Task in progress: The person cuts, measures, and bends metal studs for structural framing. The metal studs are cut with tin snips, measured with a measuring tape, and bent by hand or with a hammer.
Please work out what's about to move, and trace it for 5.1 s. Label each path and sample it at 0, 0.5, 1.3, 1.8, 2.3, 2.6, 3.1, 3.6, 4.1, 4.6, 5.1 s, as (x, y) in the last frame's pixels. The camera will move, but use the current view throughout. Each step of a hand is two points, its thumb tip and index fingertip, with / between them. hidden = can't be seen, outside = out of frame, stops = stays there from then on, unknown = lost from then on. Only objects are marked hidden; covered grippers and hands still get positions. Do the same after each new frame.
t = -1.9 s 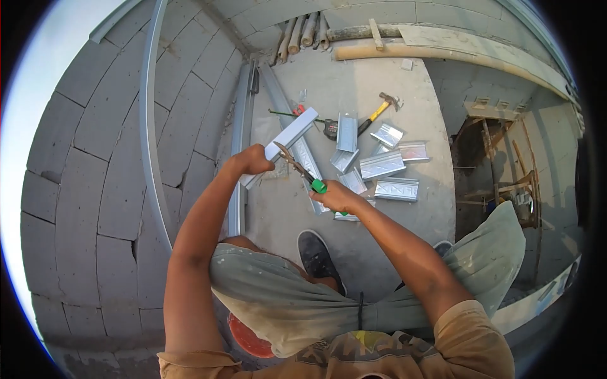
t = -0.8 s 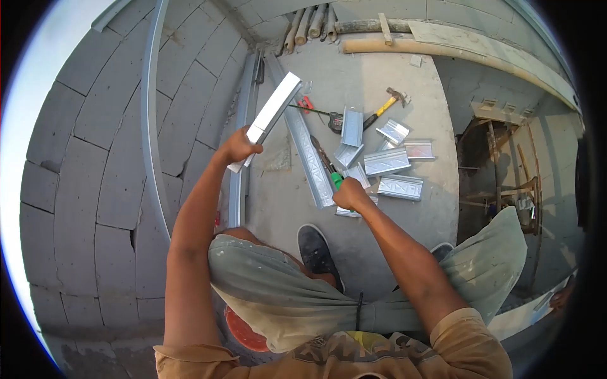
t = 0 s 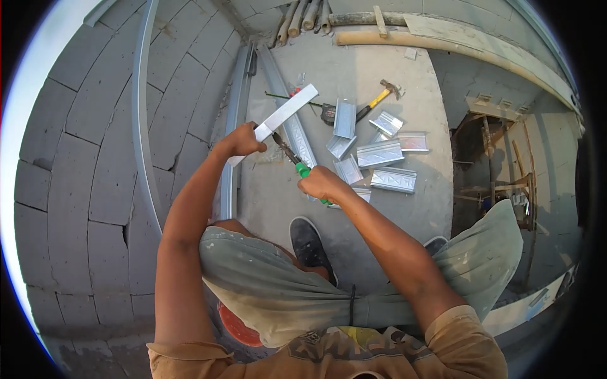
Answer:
silver metal stud piece: (276, 120) (281, 117) (284, 120) (296, 130) (283, 107) (296, 106) (295, 126) (296, 133) (274, 127) (262, 110) (315, 127)
green-handled tin snips: (297, 163) (307, 159) (316, 164) (332, 168) (335, 144) (342, 143) (331, 163) (333, 171) (319, 164) (360, 243) (360, 243)
left hand: (261, 149)/(256, 132) (270, 148)/(264, 129) (271, 151)/(269, 126) (281, 170)/(285, 157) (278, 153)/(288, 141) (285, 157)/(295, 146) (285, 162)/(289, 157) (283, 182)/(291, 170) (258, 162)/(273, 152) (285, 127)/(285, 130) (311, 117)/(315, 129)
right hand: (304, 185)/(313, 191) (317, 184)/(325, 184) (325, 183)/(329, 177) (340, 182)/(346, 175) (334, 160)/(350, 150) (352, 169)/(363, 150) (337, 180)/(346, 173) (339, 185)/(348, 176) (336, 186)/(342, 181) (306, 182)/(324, 159) (332, 161)/(338, 148)

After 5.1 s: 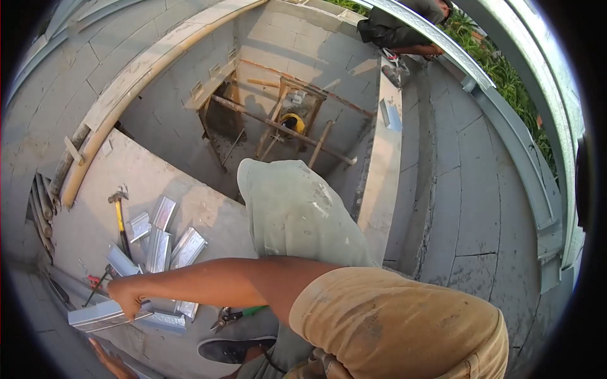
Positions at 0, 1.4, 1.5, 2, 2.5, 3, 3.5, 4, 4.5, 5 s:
silver metal stud piece: (106, 316) (79, 307) (72, 303) (50, 234) (48, 229) (49, 217) (43, 224) (42, 223) (26, 238) (32, 248)
left hand: (96, 318)/(110, 313) (69, 296)/(79, 291) (67, 296)/(76, 290) (56, 283)/(65, 277) (45, 275)/(51, 267) (38, 249)/(43, 240) (29, 267)/(32, 257) (25, 257)/(27, 247) unknown
right hand: (138, 318)/(131, 305) (81, 288)/(87, 260) (76, 286)/(82, 253) (60, 224)/(80, 180) (61, 217)/(83, 172) (61, 208)/(87, 163) (59, 213)/(83, 161) (61, 214)/(82, 167) (39, 231)/(50, 185) (43, 229)/(54, 187)

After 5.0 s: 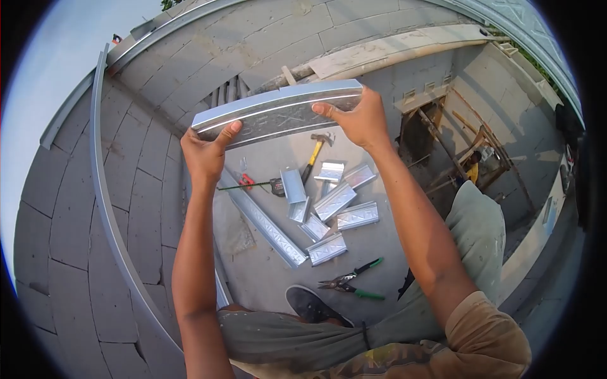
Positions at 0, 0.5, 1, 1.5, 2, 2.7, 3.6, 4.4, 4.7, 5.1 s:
silver metal stud piece: (277, 112) (267, 126) (249, 167) (251, 154) (249, 139) (468, 127) (456, 150) (484, 148) (449, 121) (450, 110)
left hand: (240, 121)/(225, 120) (231, 124)/(217, 127) (225, 179)/(213, 179) (226, 164)/(207, 170) (237, 152)/(229, 143) (449, 101)/(417, 76) (434, 113)/(414, 99) (466, 117)/(446, 85) (426, 86)/(404, 61) (420, 74)/(398, 60)
right hand: (314, 109)/(336, 93) (304, 118)/(319, 110) (276, 159)/(294, 144) (280, 144)/(302, 132) (288, 136)/(321, 128) (491, 179)/(503, 157) (472, 170)/(483, 164) unknown

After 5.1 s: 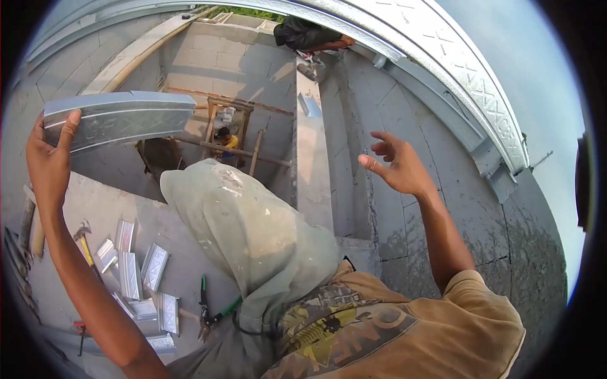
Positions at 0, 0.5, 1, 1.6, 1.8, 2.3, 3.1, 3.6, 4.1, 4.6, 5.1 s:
silver metal stud piece: (119, 117) (60, 130) (34, 186) (34, 206) (33, 210) (33, 229) hidden outside outside outside outside
right hand: (362, 161)/(380, 134) (114, 88)/(152, 65) (43, 173)/(79, 136) (36, 179)/(52, 150) (47, 178)/(55, 146) (42, 206)/(52, 165) (107, 341)/(62, 322) (80, 350)/(67, 354) outside outside outside

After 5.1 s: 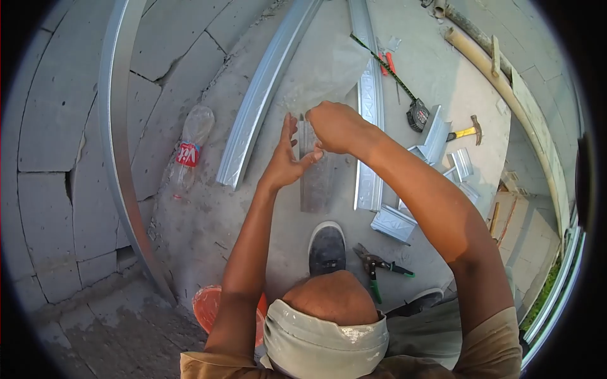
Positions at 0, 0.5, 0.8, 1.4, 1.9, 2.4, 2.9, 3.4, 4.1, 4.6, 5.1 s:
silver metal stud piece: (316, 166) (326, 151) (321, 152) (326, 159) (398, 177) (409, 245) (388, 256) (432, 259) (400, 299) (415, 343) (472, 280)
left hand: (330, 166)/(310, 127) (299, 171)/(298, 176) (294, 175)/(299, 180) (298, 158)/(296, 166) (361, 231)/(369, 139) outside/(496, 312) outside/(470, 355) unknown
right hand: (321, 148)/(319, 125) (322, 136)/(318, 109) (317, 137)/(318, 113) (337, 134)/(338, 129) (491, 226)/(498, 224) (476, 347)/(511, 278) (457, 343)/(499, 304) outside/(532, 338) unknown

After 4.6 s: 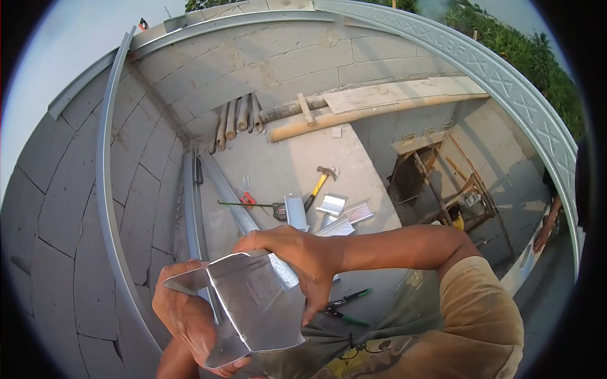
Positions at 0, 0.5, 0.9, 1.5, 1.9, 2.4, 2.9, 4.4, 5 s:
silver metal stud piece: (245, 305) (247, 269) (248, 268) (220, 238) (159, 252) (198, 246) (242, 180) (264, 299) (264, 299)
short silver metal stud piece: hidden hidden hidden hidden hidden hidden (180, 262) (242, 289) (241, 286)
yellow-handled claw hammer: (319, 185) (319, 185) (319, 185) (319, 185) (319, 185) hidden hidden (339, 177) (281, 205)
left hand: (253, 333)/(202, 264) (229, 311)/(187, 249) (232, 309)/(203, 244) (225, 300)/(179, 218) (211, 303)/(162, 222) (182, 310)/(152, 235) (170, 269)/(171, 219) (244, 301)/(231, 283) (250, 292)/(232, 278)
right hand: (289, 318)/(240, 259) (287, 265)/(244, 219) (313, 271)/(271, 233) (286, 275)/(256, 236) (246, 300)/(217, 235) (264, 287)/(233, 238) (263, 237)/(237, 200) (330, 187)/(334, 186) (272, 222)/(273, 218)

